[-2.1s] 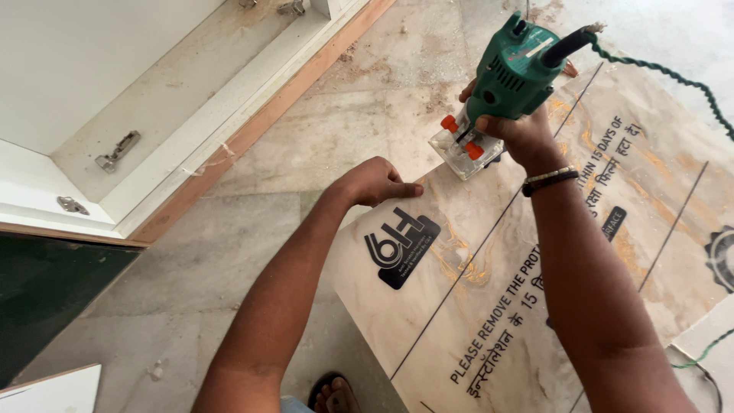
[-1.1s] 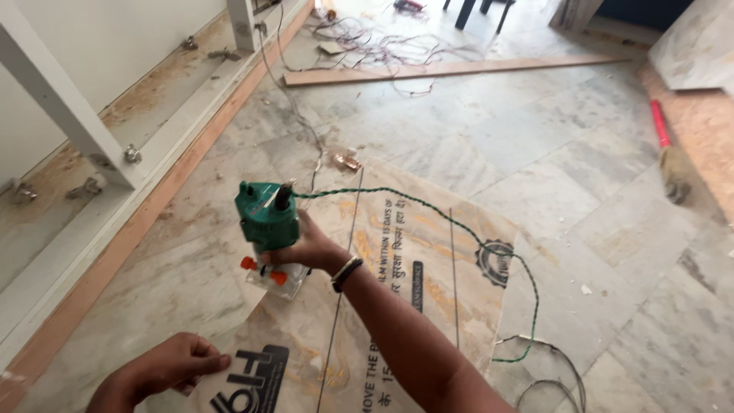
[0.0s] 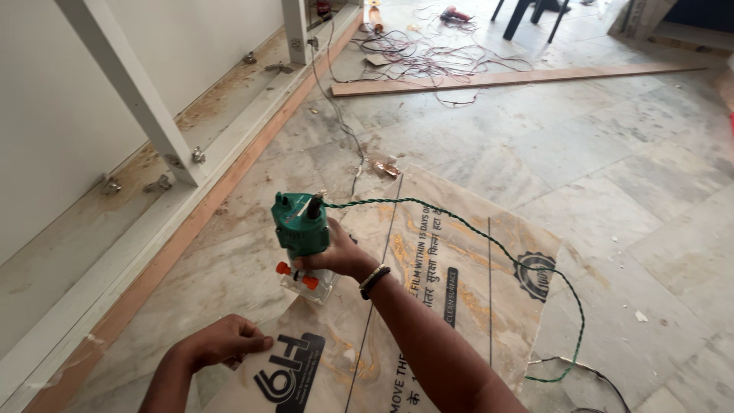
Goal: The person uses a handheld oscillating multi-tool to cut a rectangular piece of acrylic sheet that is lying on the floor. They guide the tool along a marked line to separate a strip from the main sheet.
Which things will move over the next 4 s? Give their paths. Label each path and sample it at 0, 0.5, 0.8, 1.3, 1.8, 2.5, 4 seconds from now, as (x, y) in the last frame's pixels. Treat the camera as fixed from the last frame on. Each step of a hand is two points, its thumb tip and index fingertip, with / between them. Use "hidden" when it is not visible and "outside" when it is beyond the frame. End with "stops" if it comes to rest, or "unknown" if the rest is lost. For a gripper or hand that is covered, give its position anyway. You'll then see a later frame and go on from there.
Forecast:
left hand: (272, 342)/(260, 354) (274, 339)/(261, 352) (278, 336)/(265, 348) (279, 333)/(268, 342) (282, 329)/(273, 335) (270, 368)/(259, 371) (264, 347)/(232, 344)
right hand: (298, 265)/(290, 236) (295, 271)/(288, 237) (293, 274)/(286, 238) (287, 277)/(281, 233) (288, 280)/(282, 235) (287, 280)/(279, 237) (296, 264)/(286, 232)

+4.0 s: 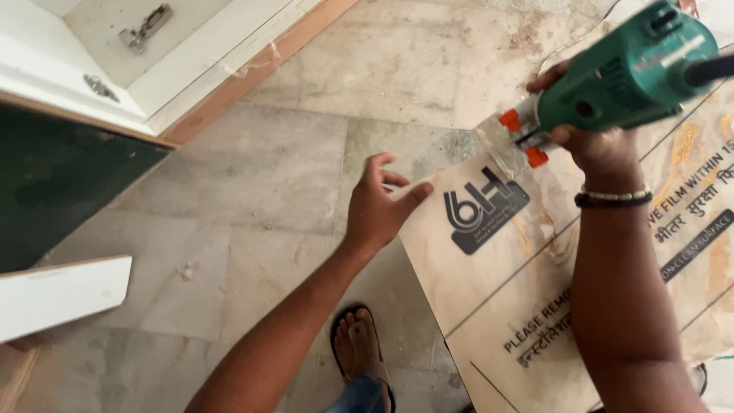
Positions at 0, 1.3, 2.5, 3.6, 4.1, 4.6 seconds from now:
left hand: (429, 189)/(391, 159) (433, 208)/(410, 203) (421, 223)/(396, 209) (432, 214)/(396, 208) stops
right hand: (553, 136)/(561, 71) (514, 136)/(516, 83) (451, 184)/(474, 97) (469, 170)/(466, 112) (467, 156)/(459, 114) (470, 151)/(458, 108)

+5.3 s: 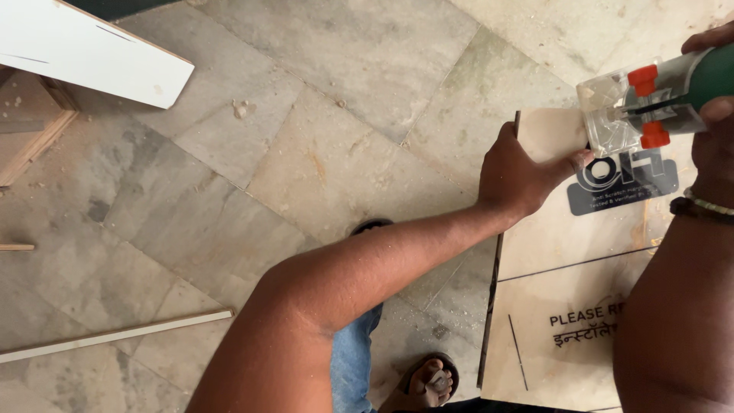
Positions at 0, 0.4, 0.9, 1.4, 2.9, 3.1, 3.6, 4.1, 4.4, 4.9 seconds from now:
left hand: (588, 159)/(531, 135) (590, 157)/(533, 139) (589, 154)/(534, 135) (557, 232)/(506, 187) (553, 228)/(496, 178) stops
right hand: (689, 108)/(702, 68) (698, 111)/(716, 66) outside (719, 84)/(725, 47) (599, 83)/(626, 35) (592, 83)/(617, 41) (567, 87)/(605, 31) (559, 92)/(594, 29) (563, 93)/(604, 21) (564, 97)/(598, 24)

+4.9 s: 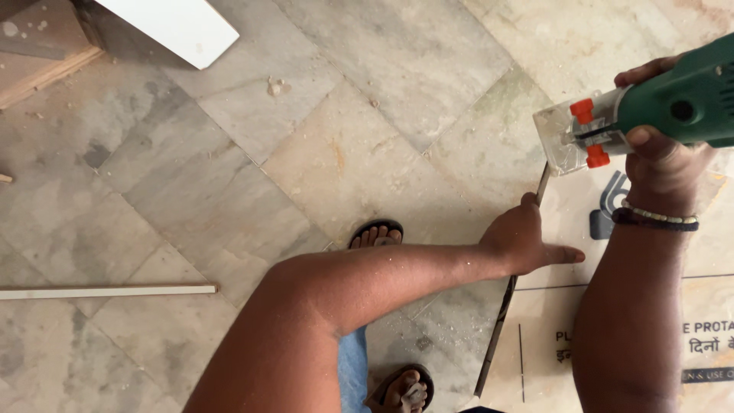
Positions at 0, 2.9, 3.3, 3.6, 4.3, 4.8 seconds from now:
left hand: (582, 262)/(529, 210) (590, 271)/(541, 206) (536, 312)/(518, 293) (475, 159)/(462, 170) (556, 99)/(539, 108) (562, 107)/(548, 117)
right hand: (626, 137)/(664, 80) (606, 160)/(601, 109) (600, 183)/(603, 115) (592, 193)/(593, 119) (586, 204)/(586, 131) (553, 228)/(556, 154)

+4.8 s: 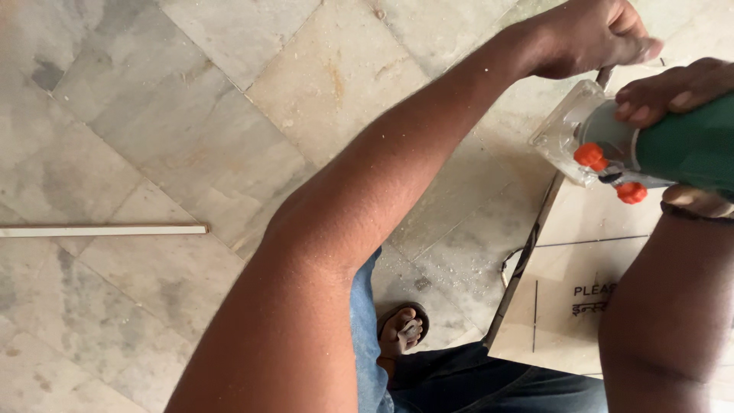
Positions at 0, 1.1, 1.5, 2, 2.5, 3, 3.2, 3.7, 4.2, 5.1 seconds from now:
left hand: (662, 50)/(632, 62) (644, 98)/(608, 82) (652, 97)/(610, 75) (650, 99)/(602, 86) (644, 99)/(616, 58) (634, 135)/(632, 70) (612, 318)/outside (694, 304)/outside (622, 283)/outside (631, 95)/(647, 40)
right hand: (645, 197)/(675, 107) (654, 225)/(688, 139) (656, 243)/(684, 159) (648, 267)/(661, 189) (644, 285)/(640, 210) (636, 288)/(631, 210) (654, 266)/(659, 190) outside/(706, 194) (628, 235)/(699, 167) (590, 243)/(671, 188)

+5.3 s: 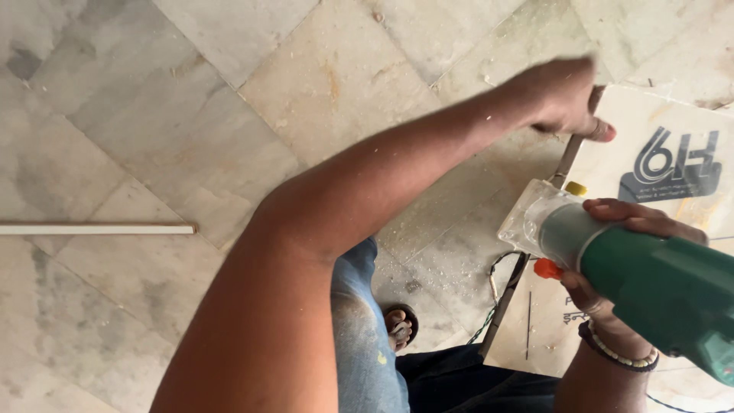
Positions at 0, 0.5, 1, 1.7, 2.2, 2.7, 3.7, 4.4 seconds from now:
left hand: (612, 132)/(584, 110) (604, 141)/(561, 145) (596, 140)/(551, 146) (591, 140)/(545, 142) (587, 140)/(545, 139) (595, 132)/(560, 133) (685, 162)/(612, 178) (708, 128)/(650, 133)
right hand: (558, 267)/(635, 222) (552, 286)/(620, 243) (537, 304)/(600, 264) (524, 335)/(581, 293) (513, 351)/(563, 308) (520, 362)/(575, 324) (617, 354)/(651, 276) (666, 284)/(732, 232)

